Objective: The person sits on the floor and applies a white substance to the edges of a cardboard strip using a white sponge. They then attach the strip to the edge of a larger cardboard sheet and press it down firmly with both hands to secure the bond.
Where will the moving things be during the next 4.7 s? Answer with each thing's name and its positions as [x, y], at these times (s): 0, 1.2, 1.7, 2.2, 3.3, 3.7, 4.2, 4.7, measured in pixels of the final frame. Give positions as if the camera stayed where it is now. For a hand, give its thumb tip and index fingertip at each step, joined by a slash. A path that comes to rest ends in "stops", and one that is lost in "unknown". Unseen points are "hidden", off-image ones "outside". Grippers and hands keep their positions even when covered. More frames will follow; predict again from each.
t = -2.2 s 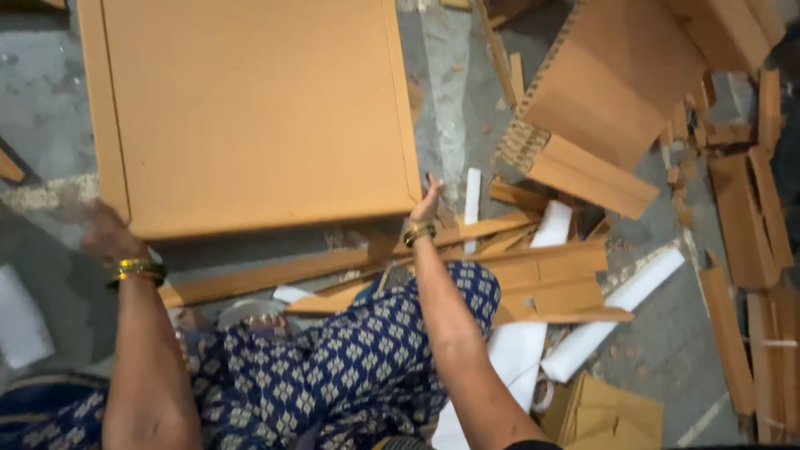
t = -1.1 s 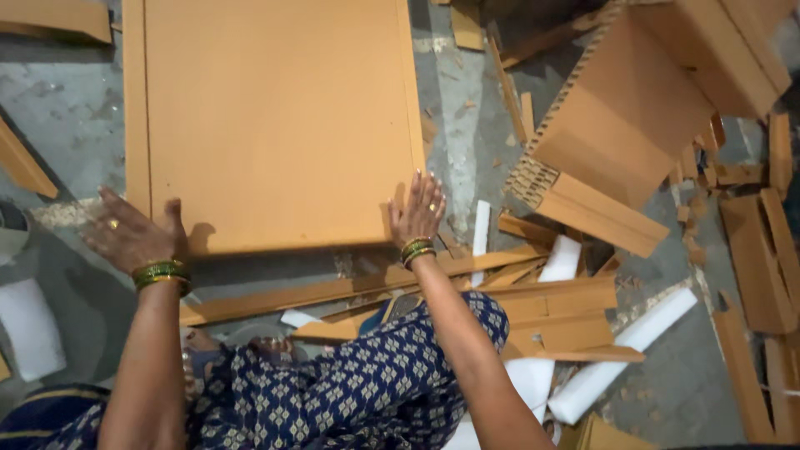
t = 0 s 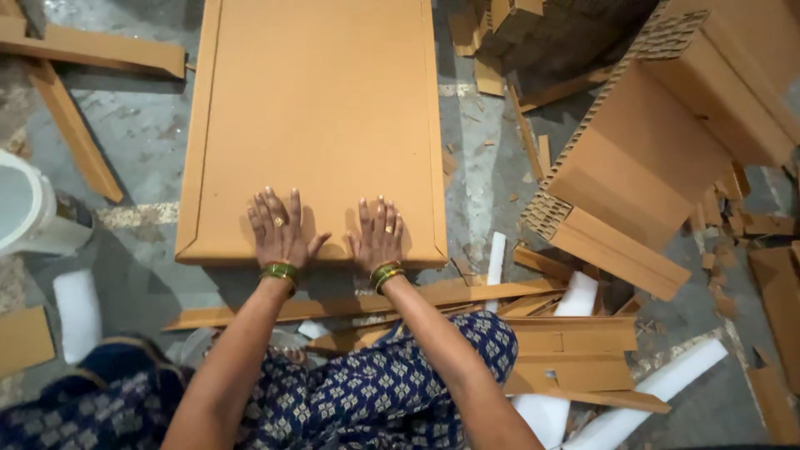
large brown cardboard panel with edge strips: [318, 112] [318, 112] [318, 112] [318, 112] [318, 162] [320, 147] [312, 179] [314, 152]
left hand: [326, 232]/[290, 186] [304, 232]/[274, 193] [360, 273]/[378, 221] [390, 275]/[414, 229] [199, 224]/[206, 251] [211, 204]/[226, 211] [163, 209]/[144, 243] [155, 220]/[168, 227]
right hand: [349, 232]/[366, 196] [454, 240]/[468, 246] [422, 221]/[453, 212] [479, 269]/[475, 270] [445, 231]/[448, 256] [438, 230]/[453, 257] [465, 229]/[485, 263] [454, 225]/[479, 237]

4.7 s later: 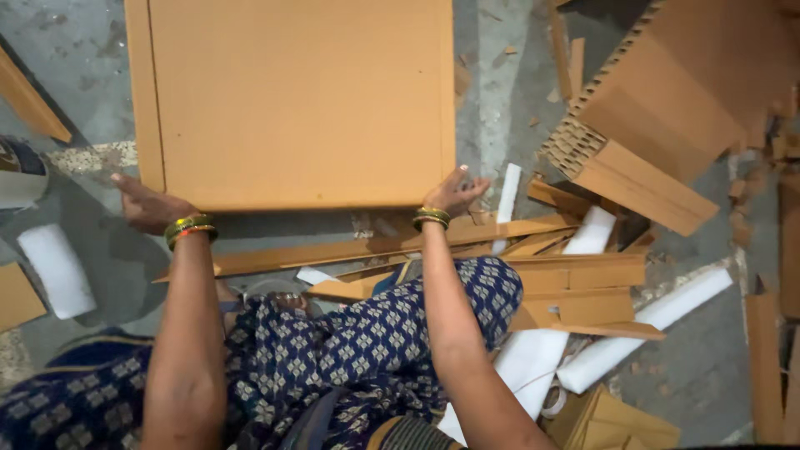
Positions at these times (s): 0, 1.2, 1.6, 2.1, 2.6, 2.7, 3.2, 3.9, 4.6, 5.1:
large brown cardboard panel with edge strips: [294, 81] [304, 104] [290, 81] [290, 81] [290, 81] [290, 81] [290, 81] [290, 81] [303, 81] [291, 90]
left hand: [115, 178]/[135, 181] [317, 198]/[328, 209] [281, 231]/[271, 188] [285, 198]/[307, 176] [331, 203]/[342, 166] [351, 193]/[359, 164] [354, 194]/[361, 168] [400, 195]/[420, 170] [213, 184]/[141, 132] [210, 215]/[151, 131]
right hand: [465, 167]/[492, 180] [355, 178]/[373, 143] [341, 231]/[330, 179] [345, 200]/[329, 174] [367, 219]/[366, 170] [383, 211]/[381, 166] [390, 194]/[380, 168] [444, 175]/[480, 167] [436, 190]/[477, 156] [430, 198]/[479, 153]

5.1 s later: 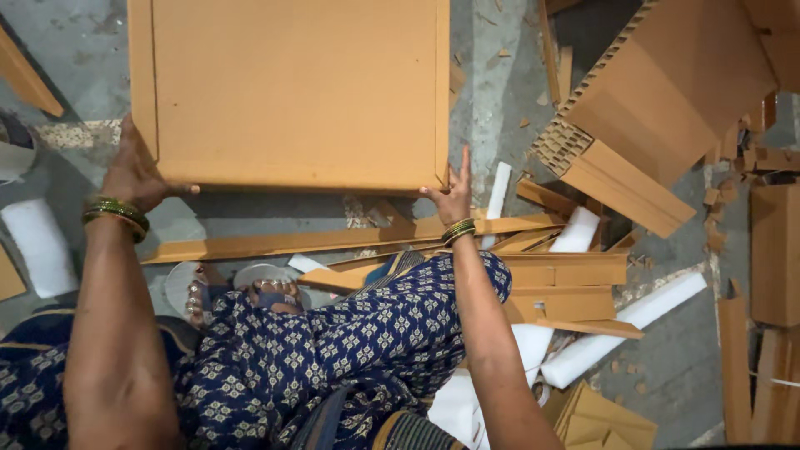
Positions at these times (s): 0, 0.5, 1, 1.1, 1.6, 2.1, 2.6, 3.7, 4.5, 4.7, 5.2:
large brown cardboard panel with edge strips: [290, 75] [294, 74] [291, 63] [292, 64] [293, 47] stops
left hand: [202, 193]/[147, 105] [205, 181]/[143, 125] [202, 194]/[126, 128] [205, 177]/[130, 119] [298, 159]/[301, 110] [332, 159]/[327, 107] [382, 158]/[382, 113] [414, 152]/[417, 113] [333, 149]/[313, 91] [319, 144]/[290, 85] [248, 149]/[212, 84]
right hand: [422, 189]/[471, 148] [409, 196]/[461, 143] [407, 198]/[455, 141] [406, 194]/[449, 138] [358, 168]/[358, 122] [376, 154]/[391, 114] [388, 151]/[402, 112] [430, 139]/[460, 118] [358, 153]/[373, 111] [356, 148]/[372, 110] [291, 170]/[288, 117]

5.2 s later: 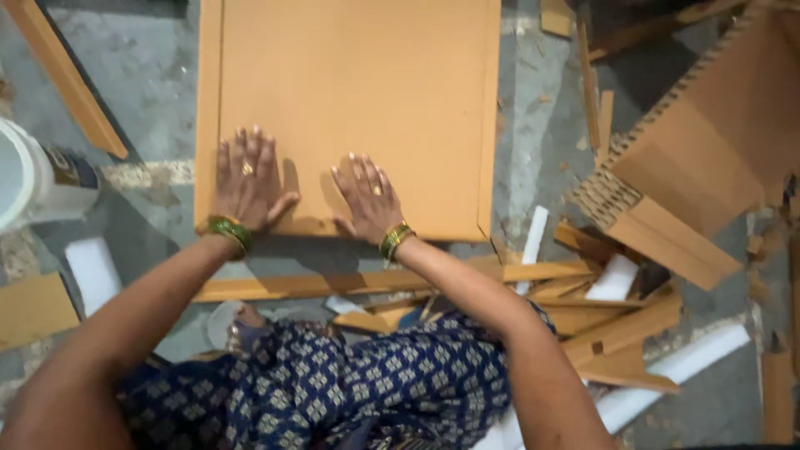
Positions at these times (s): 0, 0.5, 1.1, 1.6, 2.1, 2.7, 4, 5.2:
large brown cardboard panel with edge strips: [348, 98] [348, 98] [348, 98] [348, 98] [348, 98] [348, 98] [348, 98] [349, 128]
left hand: [296, 198]/[267, 138] [244, 169]/[209, 127] [257, 174]/[211, 116] [254, 259]/[277, 211] [249, 244]/[284, 217] [389, 228]/[411, 200] [455, 222]/[474, 196] [176, 182]/[168, 184]
right hand: [334, 218]/[336, 168] [333, 208]/[342, 162] [286, 211]/[289, 164] [372, 251]/[356, 212] [375, 244]/[360, 213] [425, 245]/[424, 198] [469, 240]/[491, 193] [515, 210]/[509, 217]

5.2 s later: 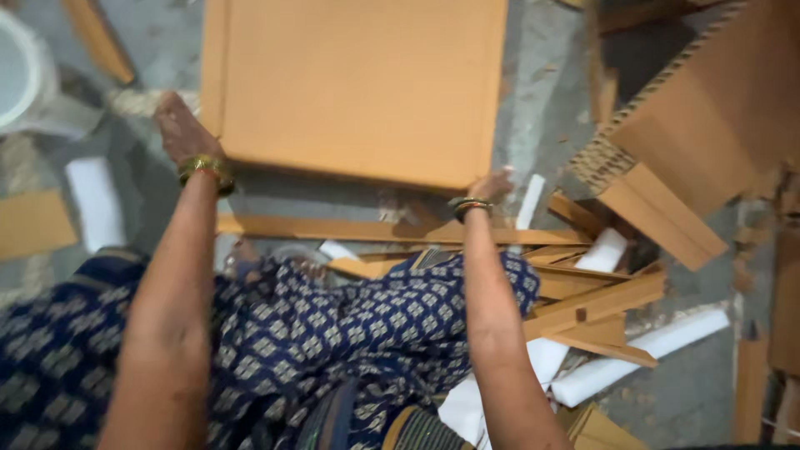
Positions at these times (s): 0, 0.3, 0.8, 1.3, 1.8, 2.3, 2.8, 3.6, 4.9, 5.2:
large brown cardboard panel with edge strips: [352, 69] [358, 68] [354, 53] [351, 71] [352, 48] [351, 71] [358, 69] [360, 49] [359, 68] [357, 57]
left hand: [179, 104]/[171, 109] [205, 100]/[200, 130] [220, 109]/[224, 138] [198, 104]/[201, 105] [208, 103]/[208, 123] [242, 150]/[222, 108] [242, 147]/[202, 112] [245, 133]/[241, 145] [400, 181]/[396, 180] [422, 200]/[447, 149]
right hand: [509, 171]/[503, 181] [483, 157]/[486, 186] [480, 162]/[495, 195] [325, 201]/[306, 145] [317, 178]/[290, 140] [294, 182]/[265, 154] [296, 172]/[270, 150] [311, 173]/[293, 151] [411, 198]/[430, 151] [461, 195]/[473, 149]

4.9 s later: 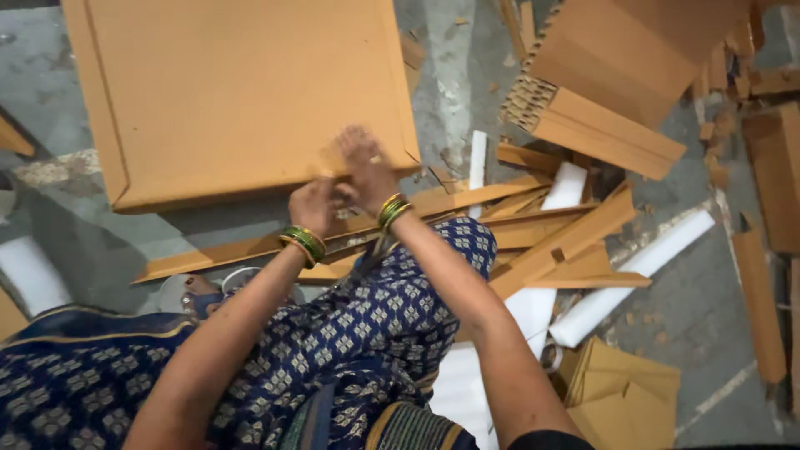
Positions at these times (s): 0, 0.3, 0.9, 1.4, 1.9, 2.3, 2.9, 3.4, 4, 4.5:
large brown cardboard panel with edge strips: [244, 75] [236, 60] stops
left hand: [325, 174]/[324, 175] [356, 187]/[363, 130] [348, 197]/[351, 126] [175, 221]/[171, 142] [209, 212]/[183, 135] [324, 142]/[295, 97] [278, 139]/[248, 97] [211, 137]/[161, 80] [153, 150]/[69, 134] [160, 150]/[69, 127]
right hand: [341, 188]/[341, 136] [395, 172]/[386, 123] [388, 181]/[404, 122] [389, 175]/[394, 114] [376, 175]/[395, 114] [324, 140]/[339, 93] [302, 124]/[311, 83] [280, 155]/[280, 108] [376, 122]/[410, 86] [382, 114]/[414, 82]

